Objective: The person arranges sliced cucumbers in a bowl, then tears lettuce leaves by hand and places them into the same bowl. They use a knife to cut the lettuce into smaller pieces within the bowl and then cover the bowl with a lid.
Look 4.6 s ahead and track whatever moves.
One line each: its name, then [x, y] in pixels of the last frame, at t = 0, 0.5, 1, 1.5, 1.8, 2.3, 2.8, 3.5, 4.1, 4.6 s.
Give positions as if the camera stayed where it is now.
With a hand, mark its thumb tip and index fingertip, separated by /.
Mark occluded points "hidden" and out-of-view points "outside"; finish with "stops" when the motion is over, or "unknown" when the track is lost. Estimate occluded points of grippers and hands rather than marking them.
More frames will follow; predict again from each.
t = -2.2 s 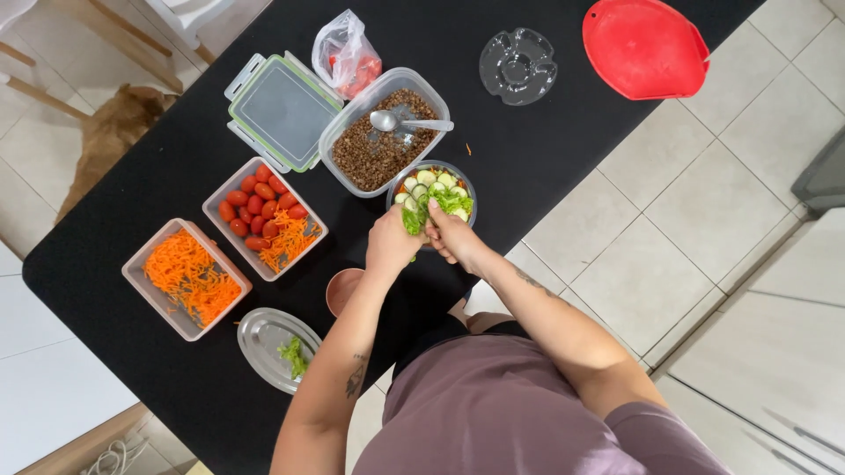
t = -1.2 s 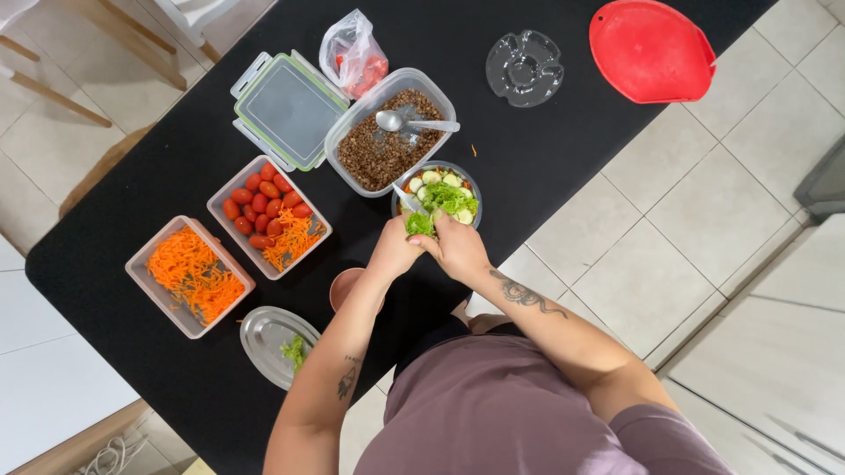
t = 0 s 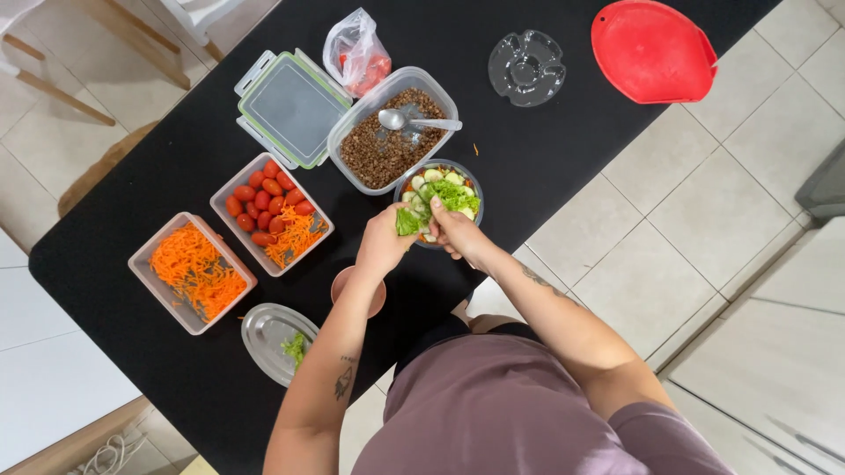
small knife with cream handle: [437, 224] [423, 215] [418, 208] [425, 225] [442, 228] [416, 214] [405, 204] [441, 232] [418, 211] [415, 206]
bunch of green lettuce leaves: [411, 220] [414, 228] [421, 219] [417, 216] [401, 224] [415, 228] [421, 212] [395, 230] [419, 222] [425, 208]
left hand: [421, 230]/[408, 207] [426, 242]/[422, 230] [426, 224]/[418, 223] [424, 228]/[410, 220] [425, 228]/[412, 218] [423, 235]/[415, 231] [421, 219]/[416, 225] [410, 224]/[400, 232] [416, 239]/[410, 212] [426, 234]/[408, 201]
right hand: [432, 199]/[434, 234] [403, 251]/[434, 236] [414, 227]/[433, 233] [424, 201]/[432, 236] [447, 182]/[434, 232] [404, 242]/[431, 237] [417, 222]/[430, 240] [440, 192]/[433, 238] [411, 235]/[435, 230] [419, 213]/[431, 240]

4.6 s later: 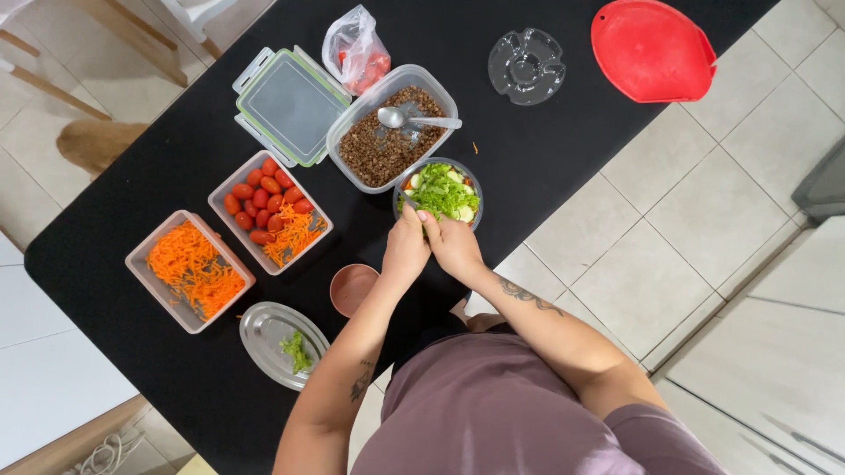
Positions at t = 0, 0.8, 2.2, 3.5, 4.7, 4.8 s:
small knife with cream handle: [415, 206] [440, 229] [430, 225] hidden [442, 230] [444, 229]
bunch of green lettuce leaves: [425, 207] [406, 218] [410, 212] [426, 197] stops
left hand: [426, 234]/[408, 201] [417, 224]/[408, 224] [415, 226]/[408, 221] [424, 220]/[420, 221] [426, 218]/[411, 216] [422, 220]/[408, 215]
right hand: [419, 213]/[431, 240] [446, 187]/[438, 235] [429, 192]/[431, 229] [426, 201]/[430, 234] [435, 193]/[438, 231] [444, 186]/[439, 231]

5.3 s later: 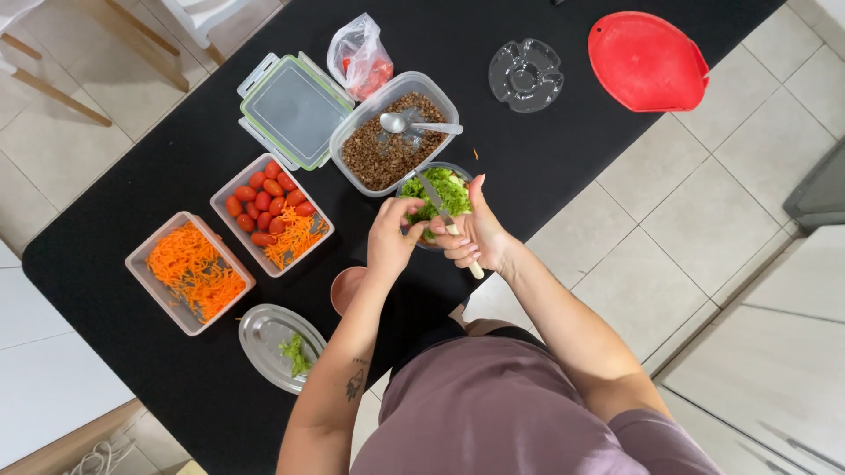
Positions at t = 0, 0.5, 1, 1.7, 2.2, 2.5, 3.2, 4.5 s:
small knife with cream handle: [448, 222] [446, 222] [471, 192] [481, 196] [471, 197] [479, 191] [481, 187] [469, 182]
left hand: [427, 225]/[422, 206] [425, 214]/[428, 207] [436, 226]/[439, 204] [422, 233]/[428, 206] [427, 227]/[433, 208] [424, 218]/[420, 186] [422, 157]/[418, 155] [420, 181]/[421, 169]
right hand: [485, 175]/[442, 230] [474, 179]/[440, 236] [457, 209]/[460, 200] [466, 213]/[470, 195] [461, 208]/[466, 198] [469, 202]/[473, 192] [472, 197]/[473, 189] [455, 190]/[462, 181]

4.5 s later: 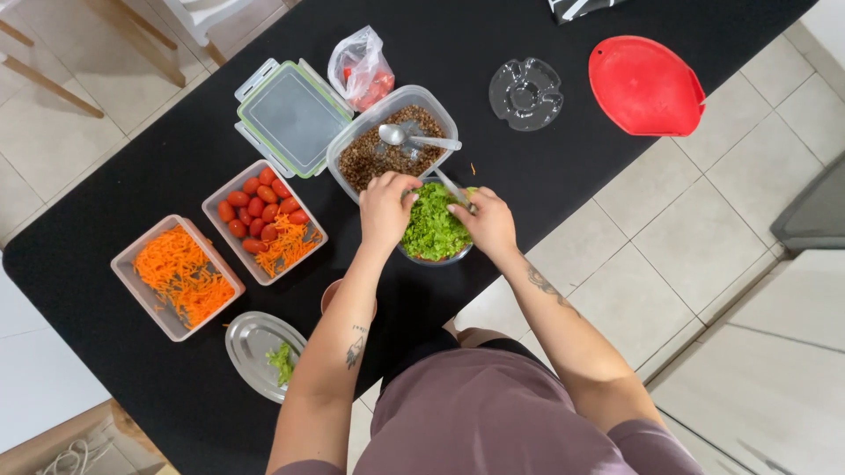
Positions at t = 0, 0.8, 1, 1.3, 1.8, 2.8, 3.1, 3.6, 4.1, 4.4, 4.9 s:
small knife with cream handle: [465, 201] [470, 206] [461, 226] [465, 226] [478, 223] [482, 208] [486, 204] [467, 207] [460, 240] [453, 236] [459, 207]
left hand: [416, 198]/[418, 186] [417, 215]/[421, 207] [439, 262]/[444, 249] [430, 266]/[436, 243] [438, 265]/[437, 249] [431, 229]/[444, 215] [424, 230]/[434, 216] [415, 241]/[420, 229] [411, 256]/[416, 237] [425, 258]/[419, 223] [426, 248]/[422, 214]
right hand: [451, 208]/[458, 199] [465, 221]/[468, 213] [457, 238]/[460, 232] [457, 237]/[462, 230] [467, 233]/[469, 229] [473, 221]/[473, 214] [474, 216]/[479, 211] [455, 223]/[465, 214] [450, 253]/[455, 235] [447, 256]/[455, 234] [452, 219]/[460, 211]

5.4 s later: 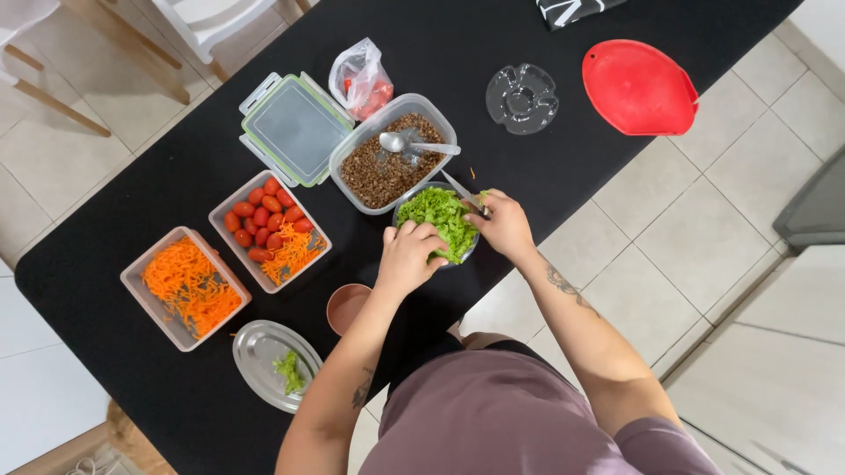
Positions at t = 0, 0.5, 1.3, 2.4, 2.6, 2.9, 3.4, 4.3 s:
small knife with cream handle: [471, 199] [493, 225] [486, 203] [359, 317] stops
left hand: [444, 263]/[443, 248] [463, 220]/[460, 214] [443, 247]/[438, 238] [272, 434]/[269, 427] [286, 421]/[284, 413] [328, 384]/[326, 377] [423, 296]/[421, 289] [475, 251]/[476, 237]
right hand: [465, 217]/[478, 214] [471, 236]/[469, 223] [488, 237]/[488, 195] [373, 339]/[360, 325] [405, 330]/[398, 317] [466, 299]/[454, 281] [490, 269]/[473, 252] [483, 249]/[460, 231]

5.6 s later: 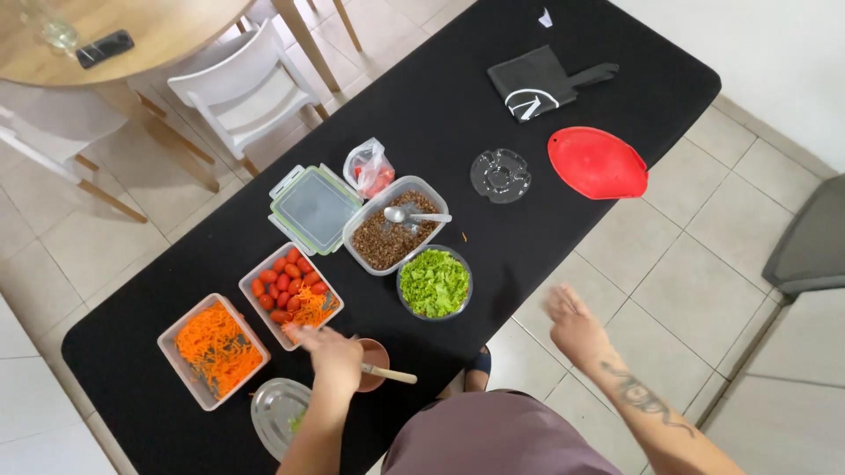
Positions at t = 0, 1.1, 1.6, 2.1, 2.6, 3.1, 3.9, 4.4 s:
clear round plastic lid: [500, 175] [500, 175] [497, 175] [574, 131] [690, 86] [567, 149] [433, 283] [431, 282]
left hand: [398, 329]/[385, 299] [397, 361]/[414, 357] unknown
right hand: [527, 355]/[521, 310] [545, 224]/[548, 234] [519, 181]/[523, 184] [595, 142]/[601, 154] [727, 156]/[720, 183] [605, 191]/[609, 209] [459, 287]/[474, 289] [453, 285]/[445, 268]

